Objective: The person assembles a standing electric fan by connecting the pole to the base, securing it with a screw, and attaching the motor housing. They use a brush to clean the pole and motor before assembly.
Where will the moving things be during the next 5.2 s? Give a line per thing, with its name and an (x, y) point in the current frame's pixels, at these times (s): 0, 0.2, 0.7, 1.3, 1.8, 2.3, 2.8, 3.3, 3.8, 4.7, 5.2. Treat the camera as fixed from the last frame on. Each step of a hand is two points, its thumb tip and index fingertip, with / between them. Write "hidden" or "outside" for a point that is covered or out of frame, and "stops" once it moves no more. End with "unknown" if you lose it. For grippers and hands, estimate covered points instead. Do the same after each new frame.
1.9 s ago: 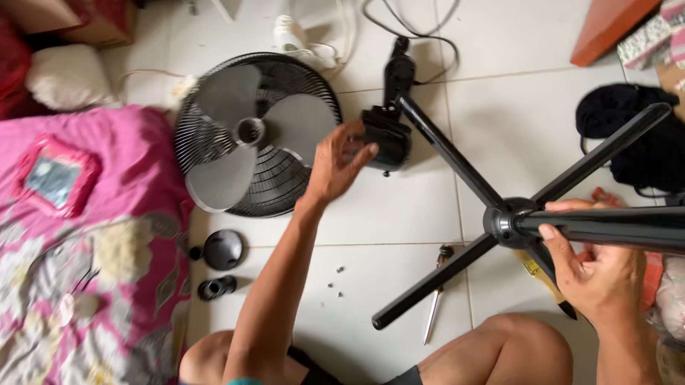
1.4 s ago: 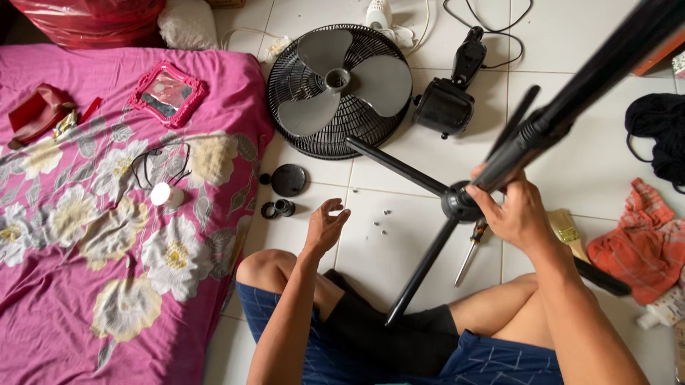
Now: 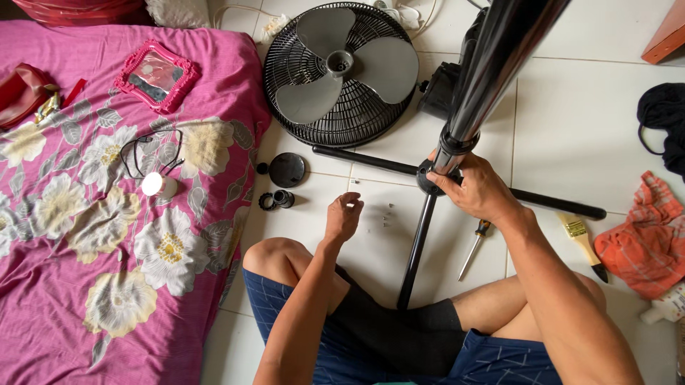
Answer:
black fan stand with cross base: (455, 148) (465, 167) (498, 180) (472, 164) (449, 180) (443, 191) (454, 206) (453, 221) (475, 221) (459, 232) (466, 209)
screwdriver with black and orange handle: (474, 246) (474, 246) (474, 246) (474, 246) (474, 246) (474, 246) (474, 246) (474, 246) (471, 254) (541, 262) (457, 272)
left hand: (362, 205)/(359, 198) (365, 213)/(359, 204) (388, 223)/(391, 213) (408, 272)/(395, 248) (378, 264)/(378, 257) (373, 270)/(374, 264) (376, 280)/(378, 270) (489, 261)/(475, 219) (501, 241)/(483, 205) (488, 245)/(472, 214) (492, 217)/(471, 191)
right hand: (430, 177)/(434, 164) (439, 186)/(445, 174) (461, 200)/(465, 186) (451, 199)/(465, 181) (436, 219)/(447, 206) (425, 232)/(442, 226) (429, 244)/(444, 233) (458, 247)/(452, 220) (473, 219)/(485, 193) (526, 242)/(540, 209) (439, 264)/(445, 231)

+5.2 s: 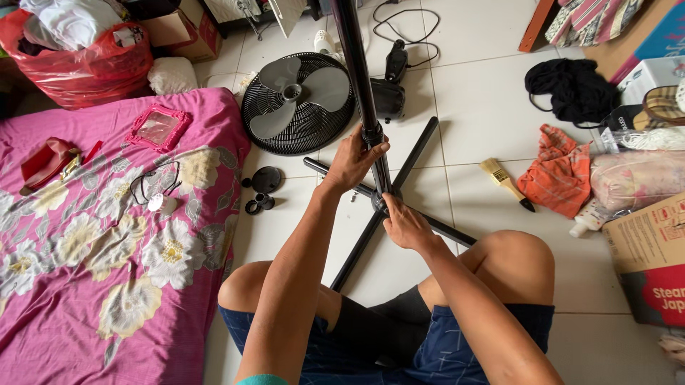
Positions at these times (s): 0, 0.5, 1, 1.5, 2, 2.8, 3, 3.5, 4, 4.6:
black fan stand with cross base: (376, 148) (385, 138) (372, 134) (385, 156) (404, 160) (408, 155) (407, 153) (395, 142) (387, 130) (392, 138)
screwdriver with black and orange handle: (401, 219) (397, 205) (364, 179) (344, 106) (322, 126) (305, 136) (304, 136) (295, 149) (319, 201) (315, 189)
left hand: (389, 146)/(378, 138) (400, 132)/(386, 124) (386, 135)/(375, 121) (369, 198)/(365, 178) (378, 213)/(368, 190) (379, 215)/(369, 191) (379, 216)/(369, 191) (370, 235)/(369, 207) (372, 258)/(368, 238) (375, 239)/(376, 237)
right hand: (387, 216)/(387, 191) (374, 224)/(380, 214) (369, 213)/(376, 197) (393, 174)/(406, 162) (379, 186)/(389, 170) (373, 182)/(385, 169) (372, 183)/(384, 170) (366, 172)/(384, 163) (364, 189)/(379, 166) (359, 184)/(374, 177)

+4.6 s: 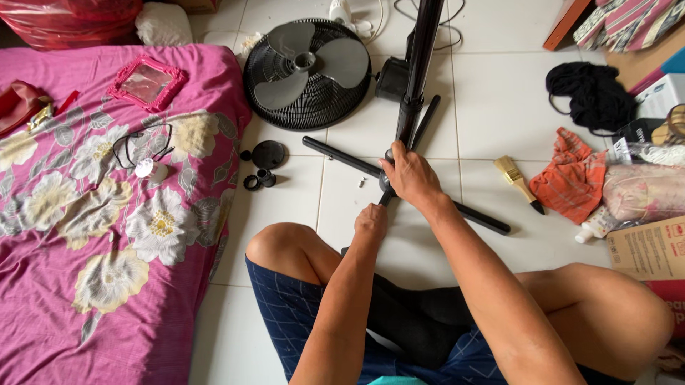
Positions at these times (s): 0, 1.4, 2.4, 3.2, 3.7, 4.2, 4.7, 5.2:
black fan stand with cross base: (408, 120) (415, 138) (429, 144) (425, 140) stops
screwdriver with black and orange handle: (391, 163) (395, 155) (397, 151) stops
left hand: (379, 219)/(379, 218) (374, 203)/(374, 202) (396, 181)/(394, 173) (395, 179)/(394, 173) (396, 181)/(394, 175) stops
right hand: (381, 163)/(397, 157) (388, 159)/(400, 148) (397, 156)/(404, 143) stops

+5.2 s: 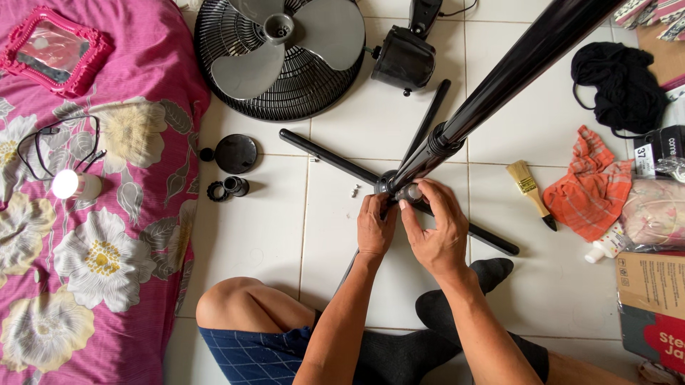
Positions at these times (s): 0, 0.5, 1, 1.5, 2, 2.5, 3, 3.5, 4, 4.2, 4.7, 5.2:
black fan stand with cross base: (432, 153) (438, 154) (441, 153) (442, 152) (443, 152) (445, 153) (442, 151) (442, 153) (448, 153) (443, 154) stops
screwdriver with black and orange handle: (410, 192) (419, 197) (415, 199) (414, 199) (413, 198) (406, 198) (410, 198) (406, 198) (408, 201) (404, 198) (407, 199) (394, 197)
right hand: (403, 201)/(418, 181) (411, 202)/(433, 182) (405, 201)/(422, 186) (405, 206)/(422, 184) (410, 204)/(422, 179) (404, 203)/(409, 181) (407, 198)/(419, 179) (408, 204)/(415, 179) (405, 205)/(413, 181) (402, 202)/(410, 181) (402, 200)/(414, 180) (395, 211)/(393, 185)

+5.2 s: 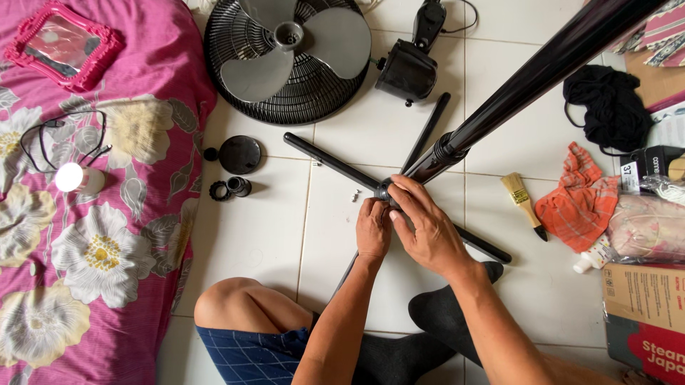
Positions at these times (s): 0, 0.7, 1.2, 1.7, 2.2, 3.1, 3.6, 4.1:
black fan stand with cross base: (437, 160) (430, 163) (431, 166) (431, 168) (434, 157) (430, 162) (428, 150) (424, 156)
screwdriver with black and orange handle: (394, 201) (399, 197) (400, 200) (403, 202) (401, 199) (408, 205) (416, 214) (412, 210)
right hand: (394, 214)/(393, 189) (395, 200)/(402, 180) (400, 210)/(403, 184) (401, 209)/(412, 186) (398, 207)/(406, 180) (404, 207)/(416, 186) (404, 213)/(420, 189) (404, 212)/(420, 193)

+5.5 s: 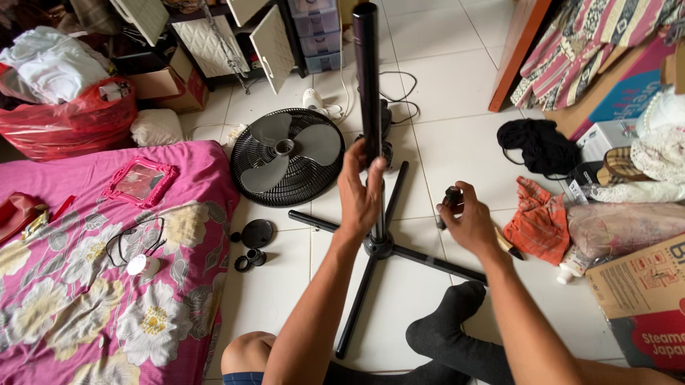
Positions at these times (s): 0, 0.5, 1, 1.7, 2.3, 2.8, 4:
black fan stand with cross base: (376, 176) (368, 166) (372, 161) (382, 167) (376, 169) stops
screwdriver with black and orange handle: (451, 203) (481, 249) (479, 256) (502, 273) stops
wooden-handled paintbrush: (503, 242) (503, 242) (503, 242) (503, 242) (503, 242) (438, 212) (376, 276)
left hand: (381, 160)/(369, 143) (370, 140)/(369, 148) (383, 146)/(372, 139) (396, 159)/(385, 150) (387, 160)/(385, 162) (393, 167)/(384, 173) (396, 173)/(379, 177)
right hand: (441, 207)/(457, 186) (478, 250)/(467, 234) (473, 259)/(469, 240) (386, 249)/(396, 253) (462, 229)/(464, 218) (452, 231)/(447, 216) (390, 285)/(390, 289)

